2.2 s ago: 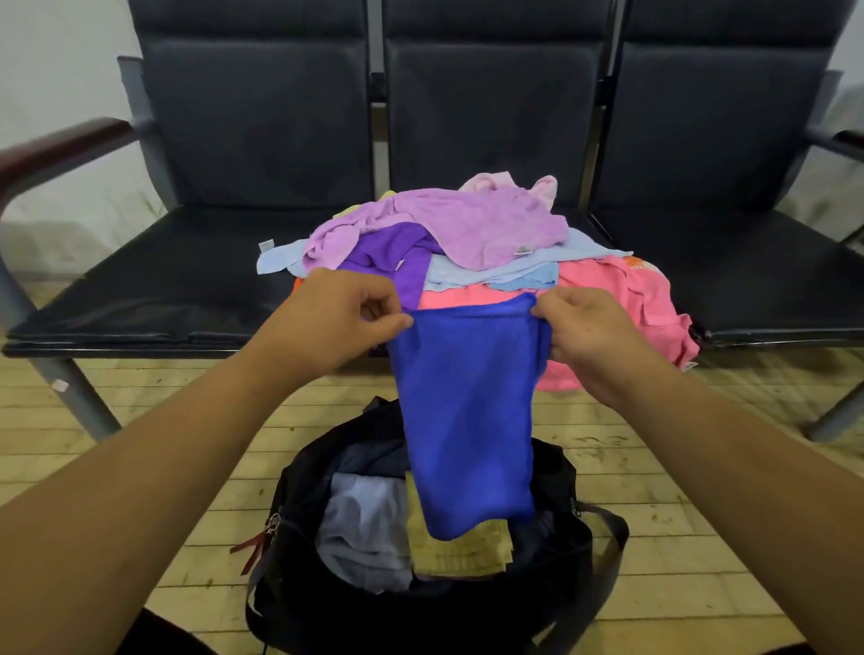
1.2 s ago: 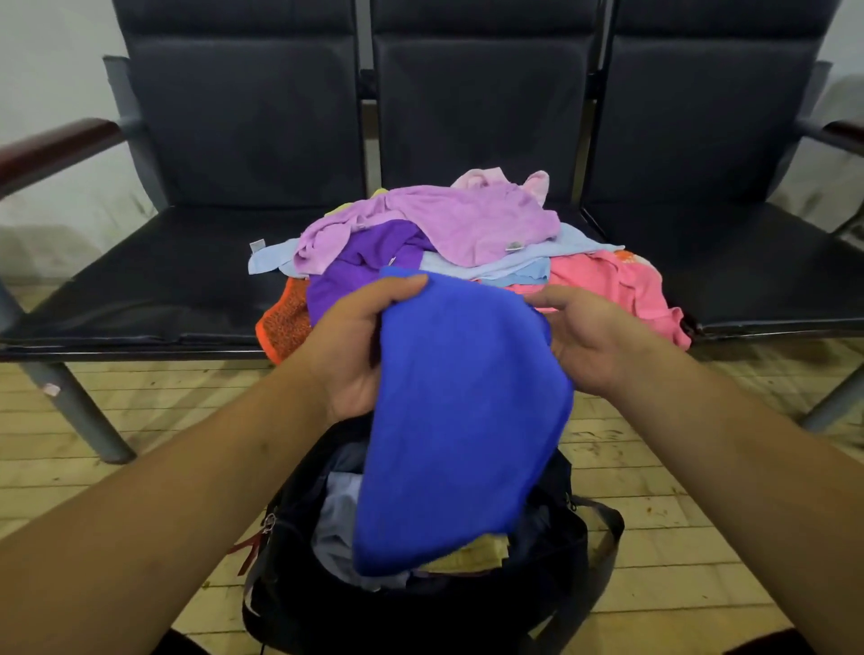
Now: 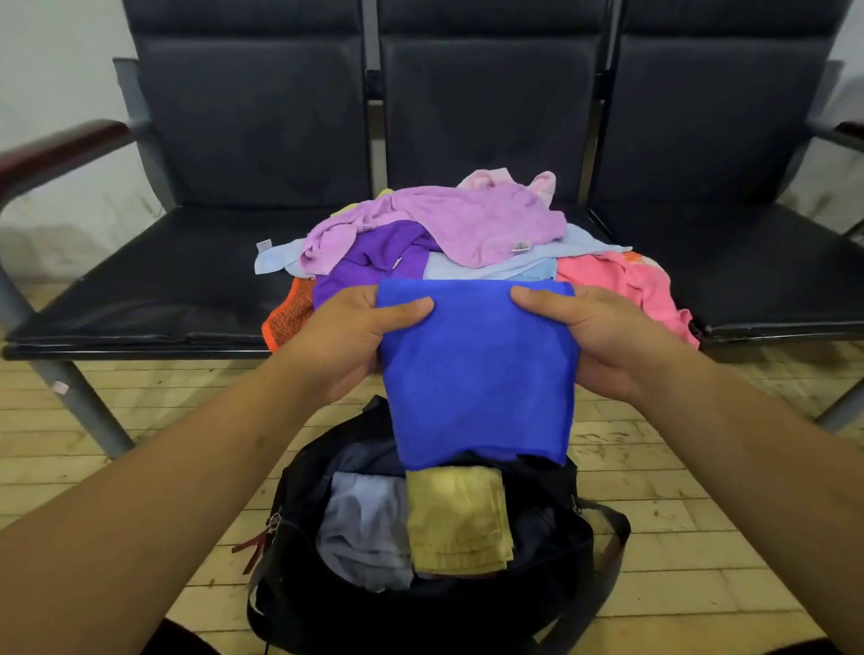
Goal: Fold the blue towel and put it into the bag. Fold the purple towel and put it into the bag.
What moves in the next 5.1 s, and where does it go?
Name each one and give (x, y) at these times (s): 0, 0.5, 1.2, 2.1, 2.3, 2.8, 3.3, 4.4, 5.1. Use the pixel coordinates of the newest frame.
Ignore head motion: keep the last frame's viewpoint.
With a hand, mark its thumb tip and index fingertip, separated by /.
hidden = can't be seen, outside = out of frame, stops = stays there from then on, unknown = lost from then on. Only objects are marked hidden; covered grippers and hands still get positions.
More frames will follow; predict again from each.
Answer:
royal blue towel: (479, 367) (479, 360) (454, 391) (460, 520) (463, 514) (464, 535) stops
dark purple towel: (378, 257) (378, 257) (378, 257) (378, 257) (378, 257) (378, 257) (378, 257) (363, 200) (441, 394)
left hand: (430, 305)/(443, 299) (416, 307)/(420, 302) (407, 335)/(422, 322) (432, 511)/(428, 520) (423, 499)/(427, 497) (419, 457)/(418, 465) (404, 293)/(399, 289) (386, 164)/(386, 137) (397, 315)/(421, 332)
right hand: (513, 294)/(495, 301) (519, 307)/(510, 302) (495, 326)/(470, 340) (474, 501)/(484, 511) (486, 479)/(497, 480) (498, 457)/(506, 463) (479, 281)/(482, 283) (416, 62)/(408, 66) (505, 339)/(497, 352)

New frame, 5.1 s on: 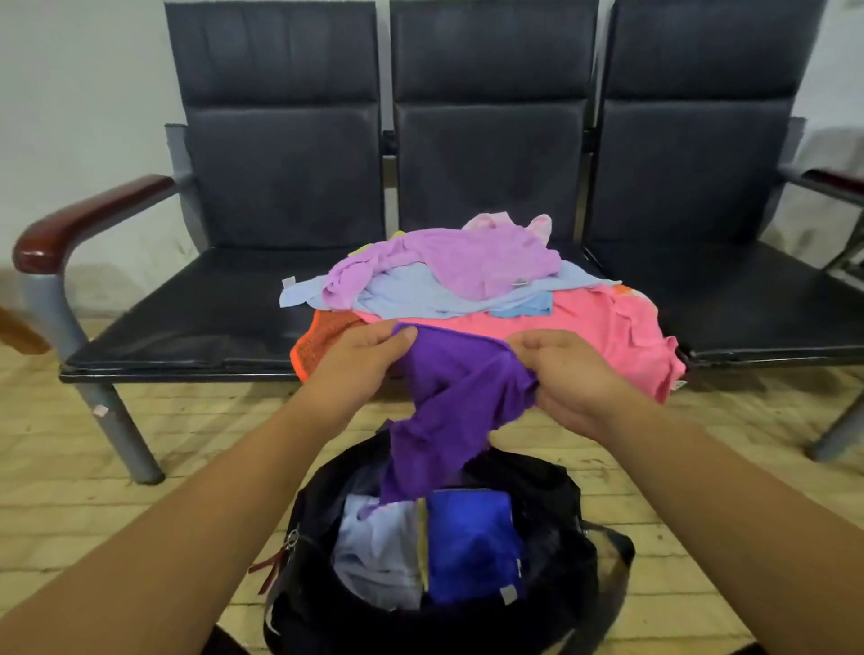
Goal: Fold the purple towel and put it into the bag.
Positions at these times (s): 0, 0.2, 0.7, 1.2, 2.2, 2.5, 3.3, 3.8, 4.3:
dark purple towel: (450, 401) (475, 393) (446, 402) (450, 385) (471, 431) (471, 456) (478, 434) (466, 425) (469, 399)
left hand: (412, 337)/(432, 351) (406, 309)/(427, 316) (332, 287)/(354, 297) (329, 301)/(346, 310) (457, 357)/(463, 337) (459, 358)/(453, 360) (451, 392)/(426, 379) (412, 343)/(421, 335) (407, 332)/(396, 335)
right hand: (503, 358)/(496, 368) (459, 343)/(493, 360) (533, 361)/(559, 369) (573, 315)/(566, 322) (483, 355)/(465, 353) (460, 346)/(454, 368) (515, 343)/(492, 346) (525, 330)/(501, 331) (527, 315)/(510, 314)

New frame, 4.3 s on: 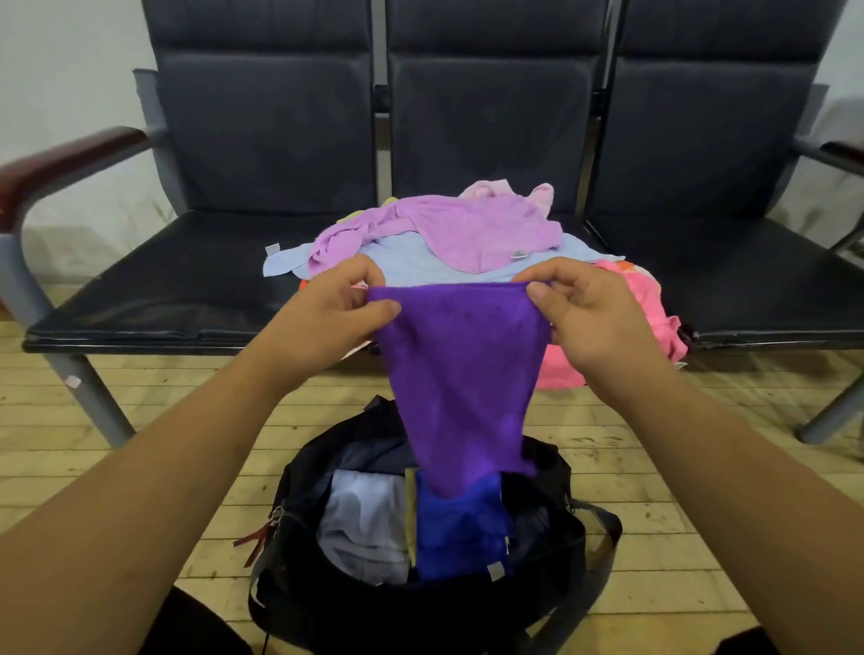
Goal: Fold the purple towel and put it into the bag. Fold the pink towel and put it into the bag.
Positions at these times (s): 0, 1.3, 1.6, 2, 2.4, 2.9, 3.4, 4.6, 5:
dark purple towel: (462, 378) (458, 376) (457, 352) (462, 343) (452, 330) (392, 439) (375, 517) (365, 514) (365, 514)
left hand: (397, 305)/(384, 308) (430, 291)/(449, 286) (410, 294)/(422, 295) (402, 294)/(409, 295) (391, 267)/(404, 265) (359, 414)/(365, 383) (343, 488)/(337, 469) (412, 273)/(413, 274) (439, 264)/(446, 245)
right hand: (529, 290)/(510, 287) (515, 295)/(478, 301) (507, 308)/(498, 304) (518, 306)/(513, 296) (516, 285)/(510, 275) (425, 434)/(420, 404) (401, 503)/(400, 491) (510, 270)/(506, 265) (509, 260)/(505, 242)

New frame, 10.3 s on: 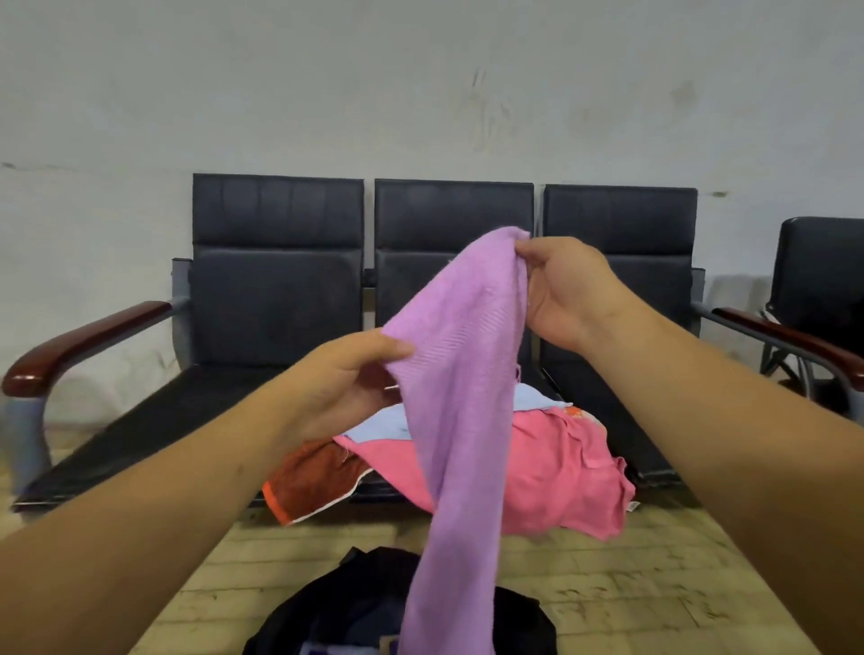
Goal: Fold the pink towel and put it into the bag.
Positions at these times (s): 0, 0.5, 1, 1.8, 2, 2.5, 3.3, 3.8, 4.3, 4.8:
lilac-pink towel: (466, 432) (428, 483) (442, 495) (428, 523) (441, 507) (409, 521) (420, 521) (433, 496) (426, 503) (418, 487)
left hand: (418, 356)/(436, 347) (387, 341)/(415, 343) (447, 495)/(453, 487) (357, 392)/(403, 408) (418, 444)/(437, 445) (383, 402)/(410, 403) (396, 430)/(407, 421) (376, 425)/(382, 416) (366, 410)/(366, 407) (368, 398)/(368, 398)
right hand: (512, 256)/(494, 254) (456, 387)/(432, 391) (482, 394)/(458, 388) (452, 432)/(433, 431) (460, 416)/(442, 419) (450, 449)/(430, 445) (465, 446)/(454, 433) (474, 427)/(490, 405) (477, 429)/(485, 415) (483, 416)/(486, 415)

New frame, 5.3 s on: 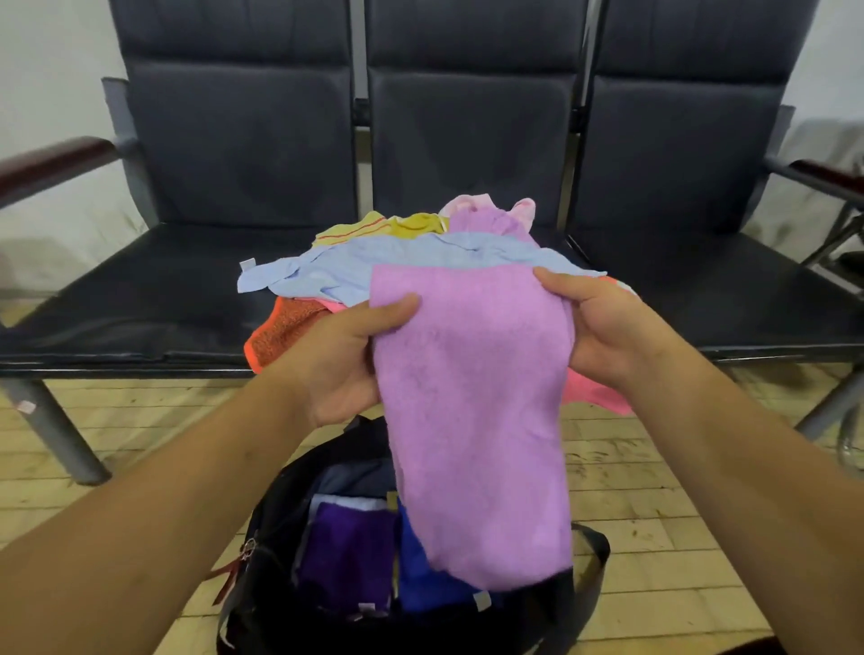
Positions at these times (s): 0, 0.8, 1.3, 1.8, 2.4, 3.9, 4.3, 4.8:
lilac-pink towel: (479, 419) (476, 372) (438, 385) (470, 378) (466, 350) (442, 535) (440, 526) (440, 526)
left hand: (422, 303)/(456, 298) (441, 340)/(453, 346) (402, 281)/(427, 281) (420, 320)/(428, 317) (409, 304)/(416, 291) (409, 561)/(393, 529) (399, 463)/(400, 471) (384, 282)/(383, 270)
right hand: (530, 270)/(502, 262) (506, 265)/(461, 266) (535, 277)/(458, 308) (516, 309)/(495, 307) (525, 297)/(524, 278) (482, 544)/(489, 542) (470, 463)/(477, 476) (478, 290)/(481, 272)

